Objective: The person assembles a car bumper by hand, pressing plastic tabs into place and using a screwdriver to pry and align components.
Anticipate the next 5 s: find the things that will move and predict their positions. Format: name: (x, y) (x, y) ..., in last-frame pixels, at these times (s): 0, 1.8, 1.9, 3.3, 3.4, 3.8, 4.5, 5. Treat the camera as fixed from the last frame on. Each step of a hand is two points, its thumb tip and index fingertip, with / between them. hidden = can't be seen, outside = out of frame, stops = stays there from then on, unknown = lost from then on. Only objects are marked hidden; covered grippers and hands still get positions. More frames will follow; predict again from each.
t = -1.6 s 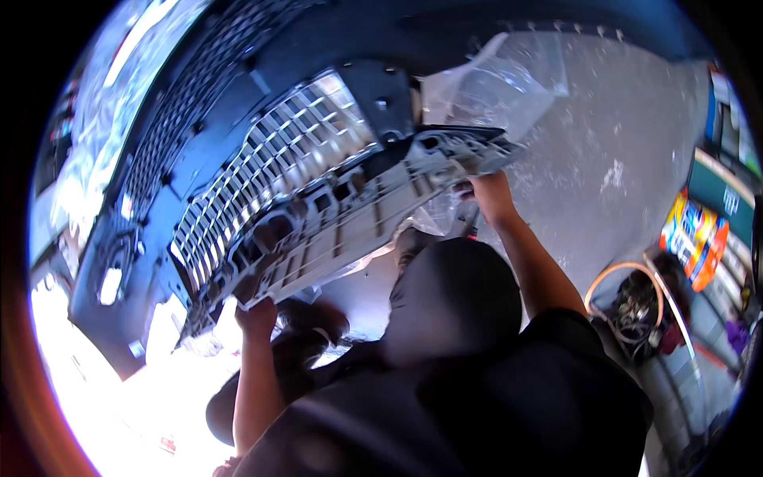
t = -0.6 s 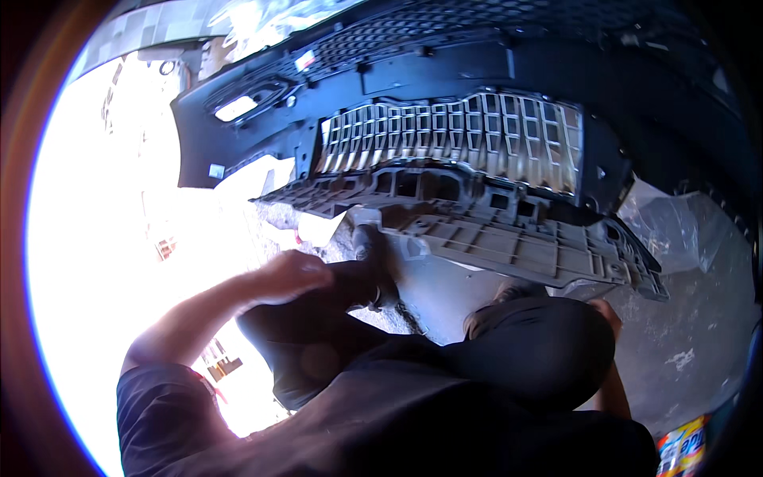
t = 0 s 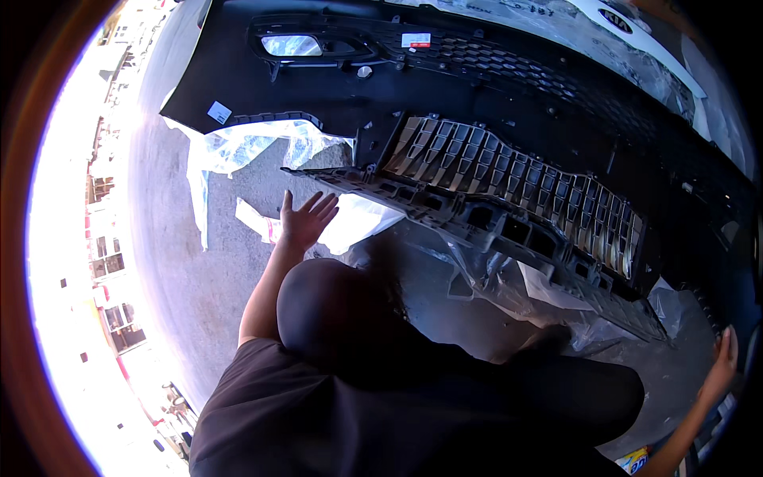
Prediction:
black car bumper with chrome grille and gray panel: (519, 181) (532, 185) (533, 186) (531, 187) (531, 183) (533, 182) (533, 178) (534, 174)
left hand: (288, 191)/(324, 193) (378, 159)/(383, 165) (379, 160)/(384, 166) (383, 163)/(385, 169) (384, 163)/(385, 169) (386, 164)/(386, 169) stops
right hand: (727, 334)/(730, 327) (448, 189)/(452, 190) (449, 189)/(453, 190) (388, 179)/(391, 175) stops

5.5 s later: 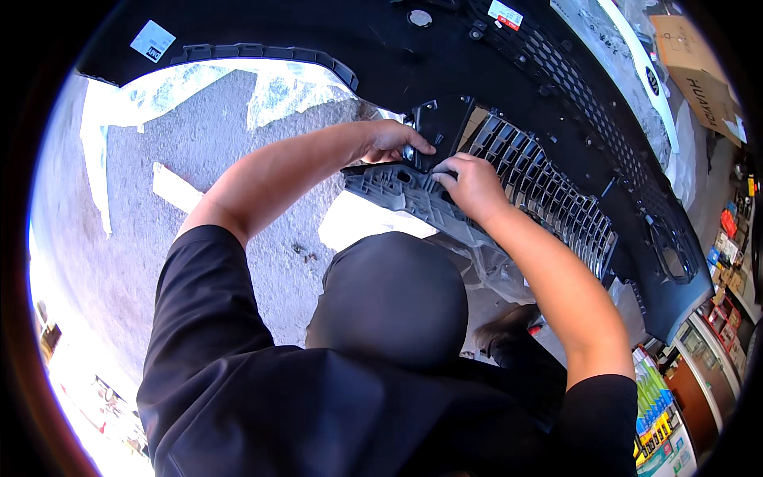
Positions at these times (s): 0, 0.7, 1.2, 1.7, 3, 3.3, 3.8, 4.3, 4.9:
red-handled screwdriver: hidden hidden hidden hidden (610, 387) (609, 272) (515, 225) (511, 227) (502, 215)
right hand: (437, 177)/(439, 172) (439, 178)/(442, 173) (437, 177)/(444, 174) (443, 173)/(451, 166) (614, 386)/(614, 379) (636, 321)/(645, 287) (544, 268)/(548, 229) (538, 263)/(540, 228) (531, 243)/(536, 221)

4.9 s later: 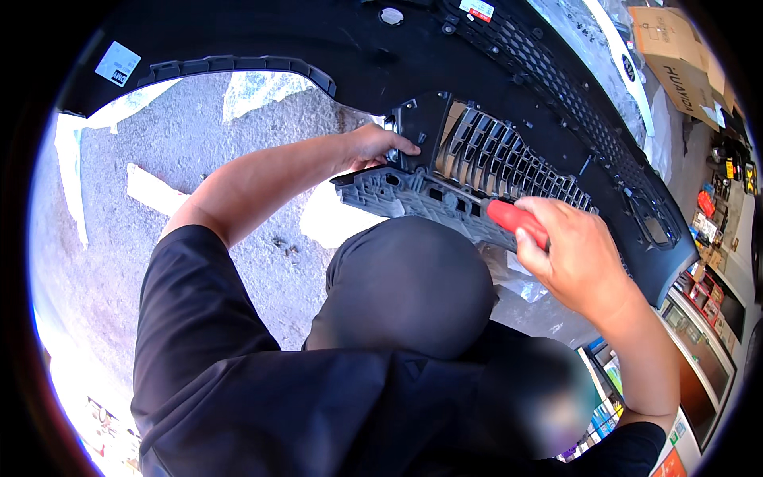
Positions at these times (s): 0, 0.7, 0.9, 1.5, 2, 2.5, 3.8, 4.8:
red-handled screwdriver: (492, 210) (474, 209) (476, 211) (498, 190) (500, 179) (500, 182) (486, 238) (507, 214)
black car bumper with chrome grille and gray panel: (522, 163) (513, 158) (520, 165) (515, 153) (579, 192) (582, 199) (536, 168) (535, 171)
right hand: (523, 234)/(526, 212) (490, 243)/(499, 209) (484, 238)/(495, 219) (518, 220)/(513, 198) (494, 191)/(508, 177) (492, 196)/(499, 198) (495, 270)/(489, 231) (513, 233)/(517, 215)

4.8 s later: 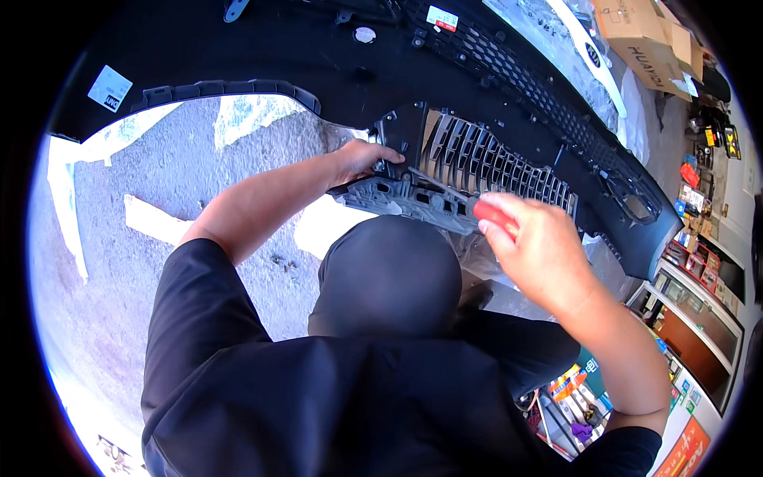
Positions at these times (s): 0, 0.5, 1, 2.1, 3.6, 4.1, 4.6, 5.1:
red-handled screwdriver: (479, 207) (471, 182) (593, 222) (595, 253) (550, 234) (575, 230) (402, 157) (397, 168)
black car bumper with chrome grille and gray panel: (503, 167) (487, 145) (503, 170) (531, 187) (531, 187) (531, 187) (506, 167) (509, 162)
left hand: (402, 158)/(395, 162) (398, 159)/(392, 162) (398, 159)/(395, 167) (215, 169)/(206, 179) (226, 227)/(213, 223) (252, 183)/(265, 179) (337, 173)/(373, 165) (349, 175)/(377, 165)
right hand: (486, 224)/(488, 207) (486, 192)/(487, 177) (592, 249)/(606, 225) (584, 247)/(584, 237) (545, 242)/(535, 235) (565, 231)/(553, 220) (403, 176)/(410, 171) (401, 182)/(404, 175)

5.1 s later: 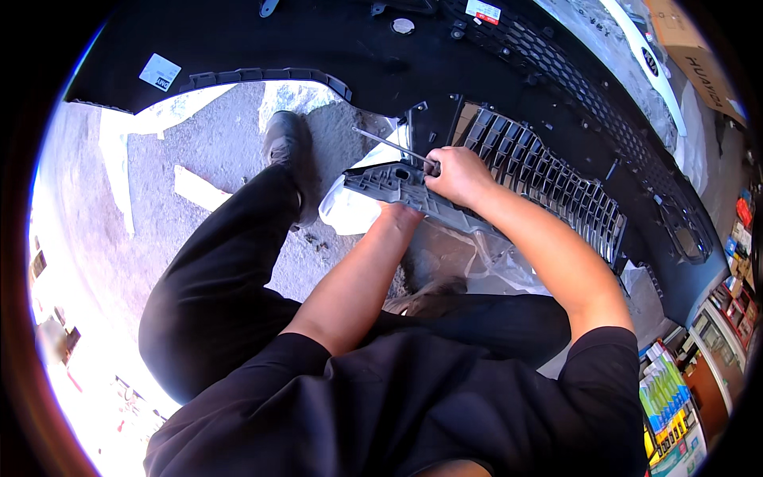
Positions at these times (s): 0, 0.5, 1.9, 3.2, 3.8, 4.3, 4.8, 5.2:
red-handled screwdriver: (426, 162) (463, 150) (440, 146) (478, 124) (520, 169) (509, 166) (507, 163) (505, 160)
black car bumper with chrome grille and gray panel: (548, 167) (548, 169) (544, 170) (549, 164) (529, 142) (521, 138) stops
left hand: (383, 166)/(412, 158) (383, 167)/(416, 158) (389, 158)/(413, 155) (387, 145)/(410, 133) (381, 136)/(419, 112) (391, 134)/(423, 115) stops
right hand: (428, 177)/(432, 170) (449, 169)/(451, 165) (433, 164)/(438, 162) (472, 137)/(477, 123) (540, 185)/(532, 169) (527, 180)/(517, 165) (521, 172)/(517, 161) (521, 172)/(518, 162)

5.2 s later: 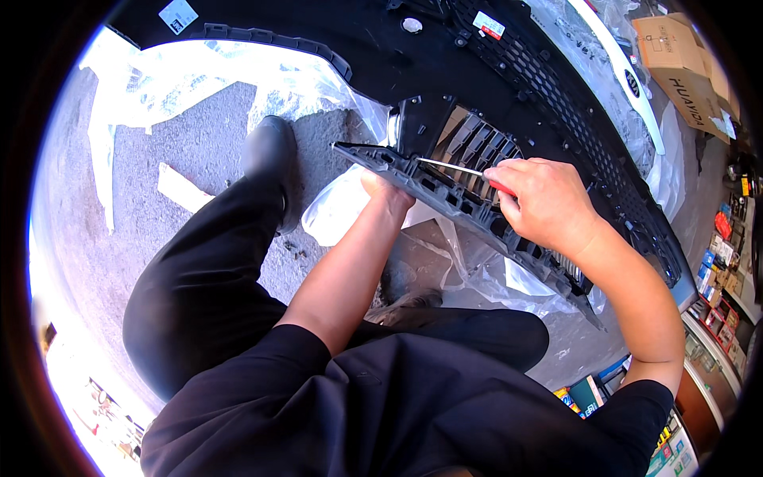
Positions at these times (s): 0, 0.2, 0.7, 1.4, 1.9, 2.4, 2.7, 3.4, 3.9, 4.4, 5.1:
red-handled screwdriver: (490, 179) (490, 180) (488, 179) (490, 179) (477, 177) (479, 174) (470, 171) (468, 169) (476, 160) (542, 199) (536, 197)
black car bumper with chrome grille and gray panel: (503, 151) (502, 152) (503, 153) (504, 152) (503, 151) (477, 132) (481, 131) (476, 129) (507, 189) (517, 183) (532, 182)
left hand: (378, 145)/(410, 126) (367, 147)/(407, 126) (369, 144)/(411, 124) (368, 145)/(410, 123) (377, 146)/(409, 127) (377, 145)/(407, 128) (372, 147)/(402, 127) (369, 150)/(398, 131) (366, 146)/(399, 128) (375, 139)/(414, 128) (393, 146)/(380, 154)
right hand: (505, 190)/(502, 181) (504, 192)/(502, 183) (504, 193)/(501, 183) (506, 194)/(503, 182) (500, 197)/(498, 185) (497, 191)/(497, 178) (491, 186)/(496, 177) (483, 179)/(487, 175) (501, 149)/(504, 142) (541, 221)/(549, 206) (535, 223)/(546, 203)

